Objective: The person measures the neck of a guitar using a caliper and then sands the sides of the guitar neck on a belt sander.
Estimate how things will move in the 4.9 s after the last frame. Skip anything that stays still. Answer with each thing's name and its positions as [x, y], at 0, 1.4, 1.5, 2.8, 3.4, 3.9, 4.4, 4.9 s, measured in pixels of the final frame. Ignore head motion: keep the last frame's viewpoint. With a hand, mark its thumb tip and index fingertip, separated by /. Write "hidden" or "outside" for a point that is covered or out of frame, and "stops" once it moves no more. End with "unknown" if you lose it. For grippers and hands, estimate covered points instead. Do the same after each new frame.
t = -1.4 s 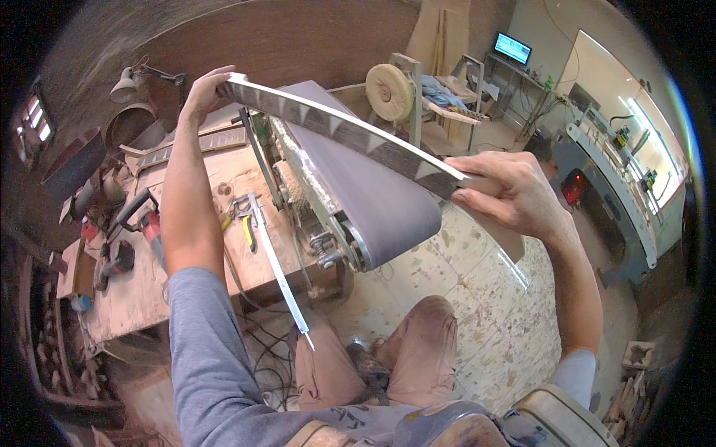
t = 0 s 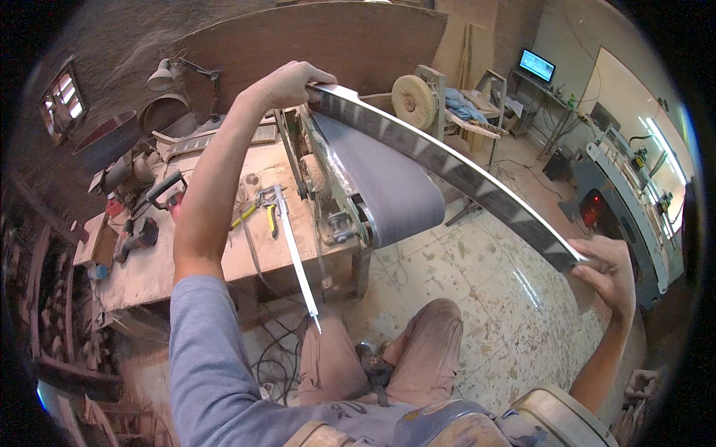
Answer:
guitar neck with triangular inlays and white binding: [470, 179] [496, 195] [500, 197] [167, 294] [145, 272] [148, 266] [146, 258] [145, 246]
left hand: [316, 98]/[335, 84] [342, 113]/[366, 102] [347, 114]/[370, 103] [132, 234]/[143, 221] [116, 210]/[130, 198] [121, 212]/[135, 195] [120, 211]/[135, 189] [123, 202]/[139, 180]
right hand: [576, 277]/[577, 246] [600, 288]/[601, 261] [602, 289]/[603, 264] [271, 402]/[242, 364] [214, 419]/[186, 351] [203, 416]/[180, 339] [196, 426]/[168, 343] [183, 442]/[155, 355]

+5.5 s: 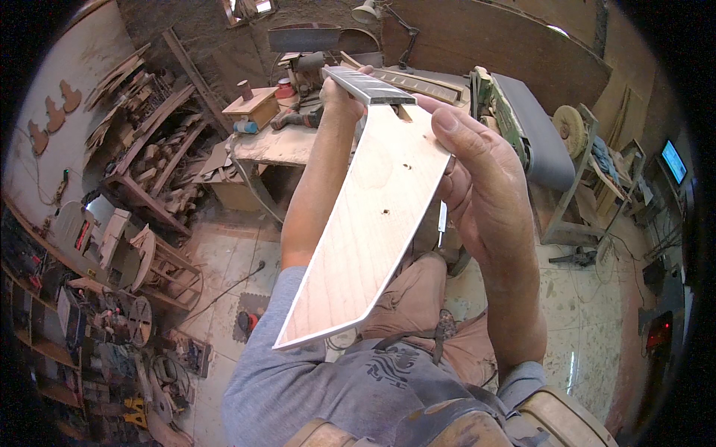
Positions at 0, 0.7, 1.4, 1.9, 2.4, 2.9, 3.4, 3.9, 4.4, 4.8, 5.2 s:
guitar neck with triangular inlays and white binding: [370, 89] [374, 86] [377, 91] [529, 109] [579, 167] [546, 124] [562, 138] [582, 159] [536, 121] [506, 101] [401, 153]
left hand: [333, 74]/[351, 68] [338, 71]/[358, 66] [334, 65]/[364, 62] [432, 29]/[458, 37] [512, 93]/[530, 91] [479, 77]/[489, 72] [486, 79]/[498, 79] [508, 91]/[523, 92] [458, 69]/[471, 69] [400, 20]/[393, 12] [361, 111]/[389, 108]
right hand: [448, 110]/[411, 102] [458, 110]/[417, 103] [457, 131]/[425, 111] [591, 225]/[586, 228] [627, 254]/[630, 260] [603, 184]/[609, 185] [618, 202]/[622, 202] [633, 236]/[639, 236] [593, 176]/[599, 177] [586, 189]/[579, 196] [457, 229]/[437, 242]

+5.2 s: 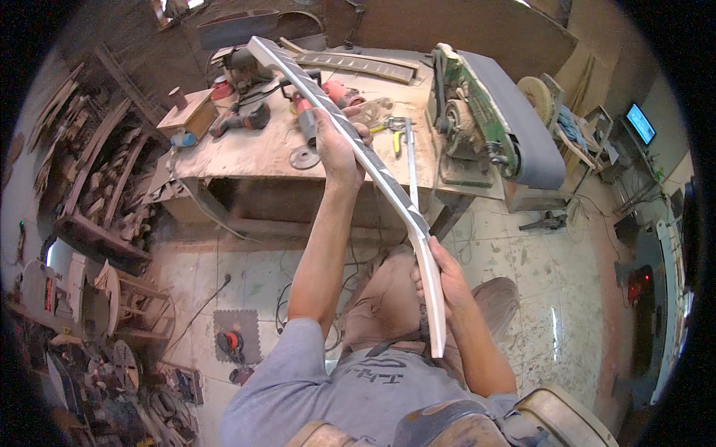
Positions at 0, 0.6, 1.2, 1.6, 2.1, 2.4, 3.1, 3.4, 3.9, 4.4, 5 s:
guitar neck with triangular inlays and white binding: [364, 156] [330, 166] [336, 152] [354, 125] [372, 113] [378, 111] [379, 120] [371, 167] [374, 199] [369, 203] [371, 207]
long steel caliper: [413, 173] [421, 178] [454, 172] [516, 175] [537, 186] [539, 189] [542, 190] [477, 235] [431, 285] stops
left hand: [311, 111]/[344, 102] [277, 124]/[318, 111] [307, 108]/[333, 96] [330, 99]/[353, 91] [342, 87]/[364, 81] [354, 89]/[370, 89] [369, 100]/[387, 101] [370, 126]/[394, 125] [365, 145]/[399, 148] stops
right hand: [436, 236]/[414, 251] [420, 182]/[419, 189] [447, 183]/[453, 188] [511, 179]/[512, 168] [534, 189]/[532, 182] [534, 191]/[533, 186] [533, 182]/[536, 165] [470, 228]/[474, 201] [423, 276]/[419, 250] [414, 284]/[409, 249] [413, 284]/[408, 251]

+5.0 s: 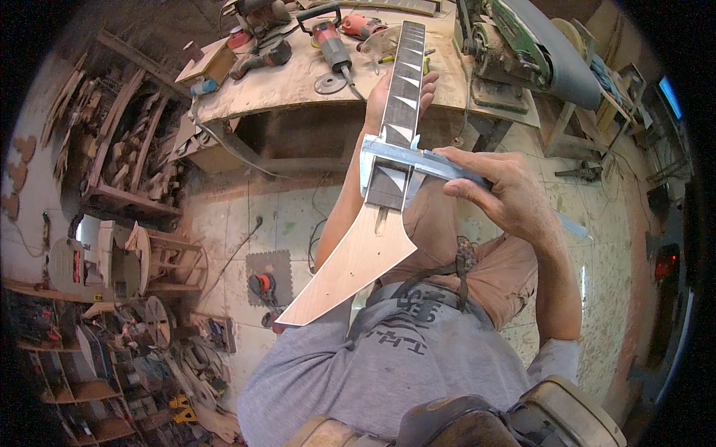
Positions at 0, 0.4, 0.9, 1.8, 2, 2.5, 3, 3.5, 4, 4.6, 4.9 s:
guitar neck with triangular inlays and white binding: [399, 123] [400, 124] [397, 121] [396, 123] [396, 121] [397, 126] [359, 171] [445, 207] [451, 222] stops
long steel caliper: [468, 178] [468, 180] [469, 174] [472, 177] [472, 176] [479, 179] [568, 146] [644, 171] [634, 191] stops
left hand: [390, 66]/[422, 66] [391, 69]/[423, 68] [390, 72]/[419, 71] [396, 82]/[415, 75] [396, 80]/[418, 74] [384, 70]/[423, 82] [369, 119]/[378, 119] [429, 227]/[438, 206] [430, 240]/[438, 226] [432, 240]/[437, 226] [436, 242]/[441, 228]
right hand: [448, 190]/[441, 155] [451, 192]/[444, 157] [447, 192]/[442, 151] [448, 190]/[448, 163] [448, 191]/[449, 164] [455, 186]/[457, 157] [556, 156]/[571, 126] [635, 168]/[645, 147] [621, 188]/[631, 166] stops

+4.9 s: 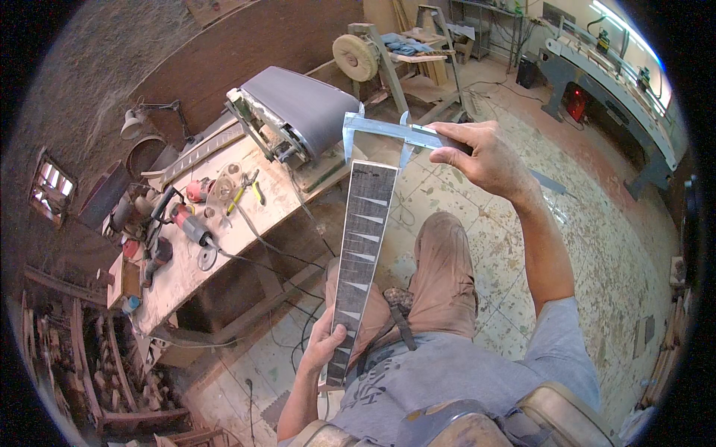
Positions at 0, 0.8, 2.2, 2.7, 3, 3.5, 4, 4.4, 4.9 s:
guitar neck with triangular inlays and white binding: [350, 302] [353, 301] [367, 299] [372, 298] [374, 298] [334, 335] [271, 341] [238, 310] [216, 217]
long steel caliper: [453, 143] [460, 149] [476, 168] [484, 178] [484, 180] [449, 207] [299, 193] [276, 205] [276, 205]
left hand: [345, 327]/[349, 309] [345, 326]/[352, 307] [359, 322]/[365, 311] [366, 321]/[373, 311] [367, 320]/[375, 312] [331, 350]/[341, 336] [282, 347]/[272, 337] [229, 297]/[230, 290] [201, 184]/[208, 178]
right hand: [433, 159]/[431, 129] [437, 162]/[439, 134] [451, 172]/[454, 151] [459, 183]/[445, 159] [463, 181]/[452, 153] [441, 214]/[435, 197] [279, 188]/[279, 181] [277, 259]/[272, 250] [264, 165]/[267, 140]

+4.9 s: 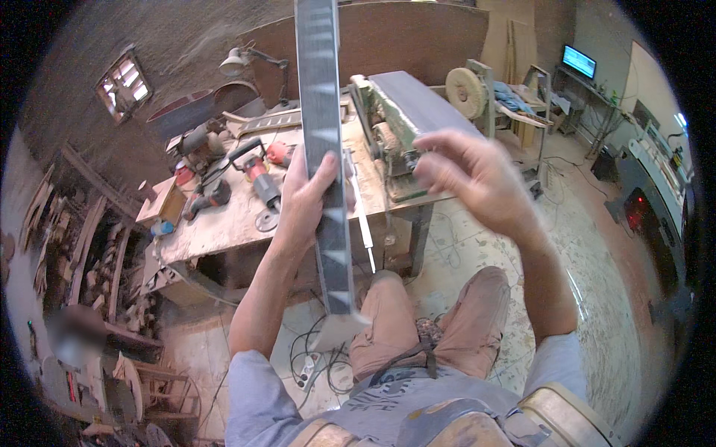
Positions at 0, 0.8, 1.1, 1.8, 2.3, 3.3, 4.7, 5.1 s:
guitar neck with triangular inlays and white binding: [329, 190] [533, 141] [529, 141] [511, 141] [532, 136] [534, 137] [534, 152] [533, 147]
left hand: [330, 152]/[334, 149] [392, 64]/[387, 45] [399, 77]/[403, 63] [395, 65]/[397, 67] [413, 72]/[408, 76] [413, 77]/[405, 81] [407, 74]/[400, 78] [409, 77]/[397, 76]
right hand: [421, 169]/[418, 145] [599, 228]/[601, 188] [594, 220]/[594, 181] [580, 222]/[581, 183] [612, 204]/[617, 192] [621, 209]/[618, 177] [614, 231]/[624, 208] [614, 222]/[617, 194]

